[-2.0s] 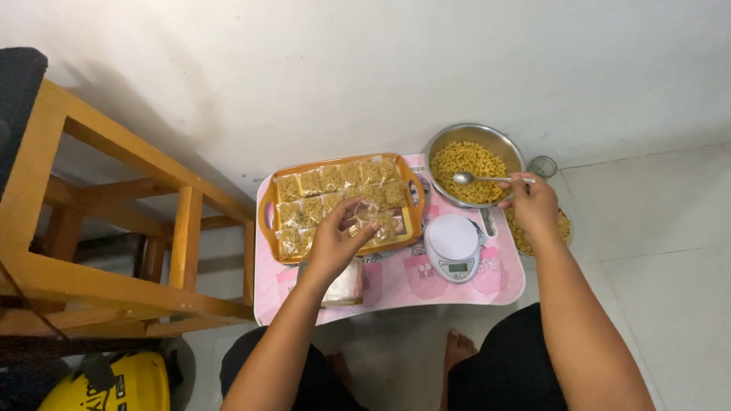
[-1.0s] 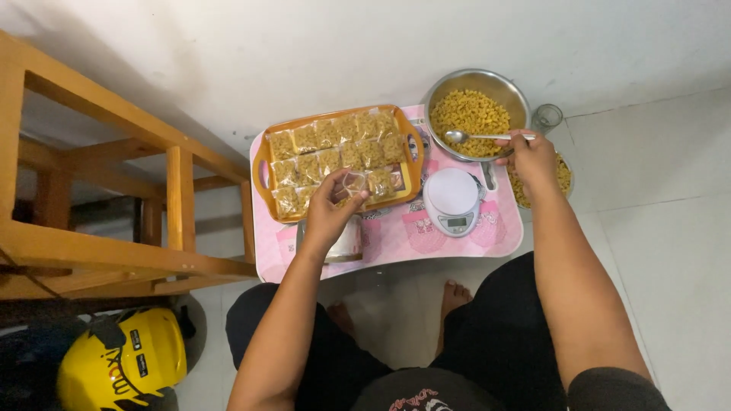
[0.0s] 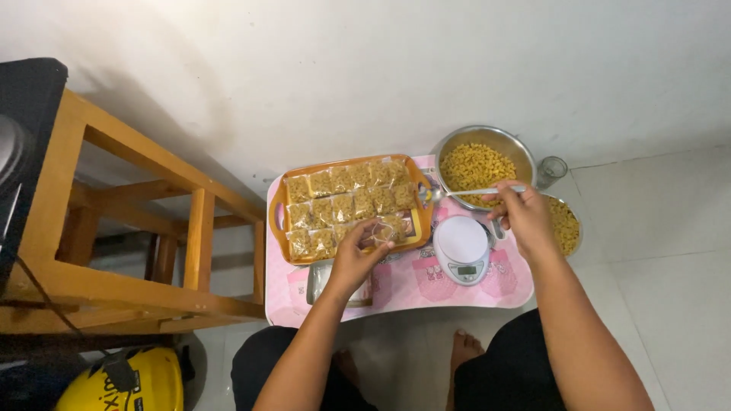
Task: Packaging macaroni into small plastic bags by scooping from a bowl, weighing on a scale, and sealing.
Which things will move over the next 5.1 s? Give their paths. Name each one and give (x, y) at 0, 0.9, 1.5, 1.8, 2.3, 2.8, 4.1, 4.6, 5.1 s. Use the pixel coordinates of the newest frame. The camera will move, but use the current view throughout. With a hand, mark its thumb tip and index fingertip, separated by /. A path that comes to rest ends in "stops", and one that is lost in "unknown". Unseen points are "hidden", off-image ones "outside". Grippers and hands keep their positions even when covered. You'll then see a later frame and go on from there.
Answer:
metal spoon: (469, 192) (513, 181) (502, 184) (492, 181) (419, 226) (503, 184) (493, 186) (484, 185) (484, 182)
right hand: (503, 186)/(495, 185) (536, 188)/(531, 186) (532, 190)/(525, 186) (528, 189)/(520, 184) (445, 227)/(437, 225) (526, 192)/(521, 190) (517, 192)/(512, 190) (513, 190)/(506, 190) (520, 189)/(514, 188)

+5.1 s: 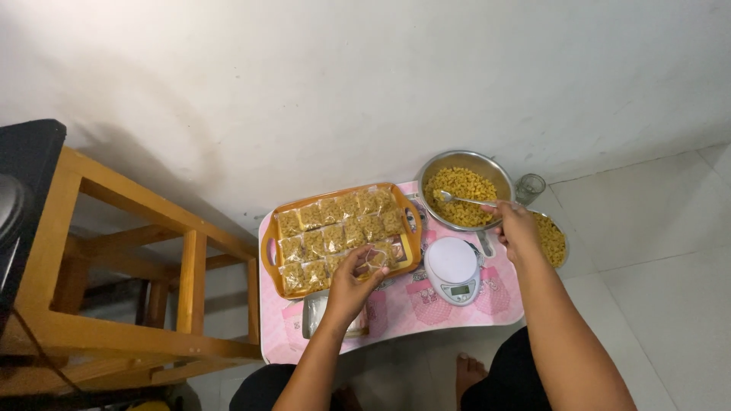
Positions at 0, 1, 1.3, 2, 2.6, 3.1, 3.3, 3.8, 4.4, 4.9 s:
metal spoon: (468, 201) (461, 194) (480, 202) (466, 203) (468, 200) (420, 234) (412, 246) (483, 186) (487, 198) (475, 202)
left hand: (388, 271)/(373, 247) (387, 272)/(370, 247) (387, 272)/(371, 247) (388, 272)/(375, 248) (389, 272)/(374, 247) (390, 271)/(375, 246) (389, 270)/(373, 246) (387, 272)/(371, 245) (374, 260)/(364, 239) (382, 267)/(369, 243)
right hand: (503, 205)/(496, 204) (492, 201)/(484, 197) (502, 209)/(495, 205) (493, 206)/(488, 205) (502, 203)/(496, 201) (448, 232)/(439, 230) (441, 250)/(433, 248) (510, 192)/(502, 188) (512, 202)/(505, 200) (502, 203)/(498, 202)

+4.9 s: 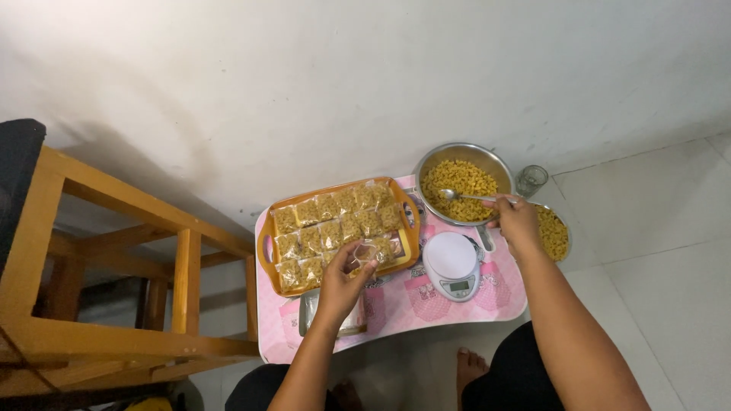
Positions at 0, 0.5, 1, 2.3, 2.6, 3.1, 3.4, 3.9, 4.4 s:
metal spoon: (473, 198) (469, 197) (416, 235) (472, 198) (471, 195) (457, 199) (425, 226) (425, 219) (482, 190)
right hand: (500, 199)/(496, 197) (503, 197)/(495, 194) (441, 231)/(434, 229) (496, 201)/(492, 199) (500, 200)/(493, 197) (494, 199)/(484, 196) (456, 221)/(448, 220) (450, 223)/(440, 222) (507, 196)/(502, 191)

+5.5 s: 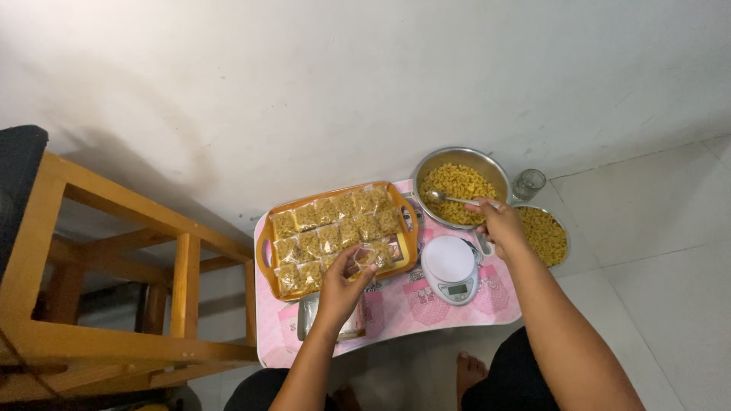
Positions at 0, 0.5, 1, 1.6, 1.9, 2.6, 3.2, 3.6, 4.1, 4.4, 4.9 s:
metal spoon: (458, 200) (464, 195) (409, 239) (480, 201) (478, 202) (472, 195) stops
small clear plastic bag: (363, 258) (364, 257) (367, 257) (360, 250) (380, 251) (447, 249) stops
left hand: (376, 269)/(362, 246) (378, 270)/(364, 246) (380, 270)/(365, 245) (349, 255)/(354, 235) (366, 254)/(383, 233) (440, 240)/(436, 229) (436, 237)/(428, 225) (414, 229)/(408, 221) (415, 231)/(408, 224) (421, 232)/(412, 223) (434, 239)/(423, 225)
right hand: (484, 203)/(478, 201) (497, 197)/(489, 196) (435, 238)/(426, 233) (500, 203)/(502, 202) (508, 209)/(512, 202) (451, 239)/(452, 239) (460, 241)/(457, 237) (475, 238)/(473, 237) stops

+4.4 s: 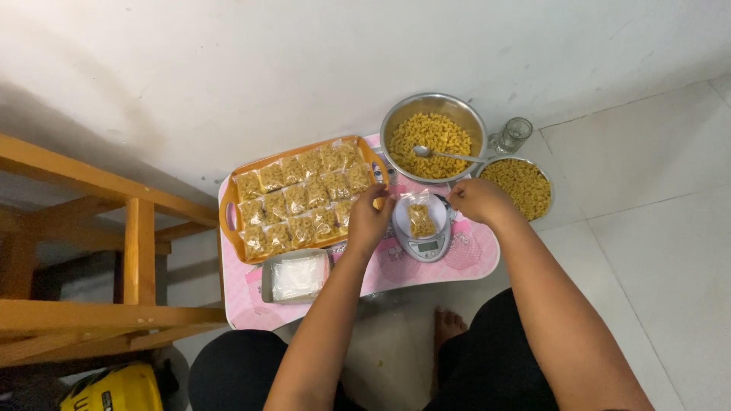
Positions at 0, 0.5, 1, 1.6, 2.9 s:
small clear plastic bag: (419, 216) (419, 216) (422, 218) (406, 218) (353, 242)
left hand: (394, 197)/(386, 188) (408, 204)/(397, 189) (406, 208)/(400, 188) (403, 224)/(397, 201) (368, 262)/(354, 227)
right hand: (454, 196)/(456, 200) (453, 198)/(455, 200) (453, 200)/(455, 202) (423, 215)/(418, 213) (447, 157)/(463, 142)

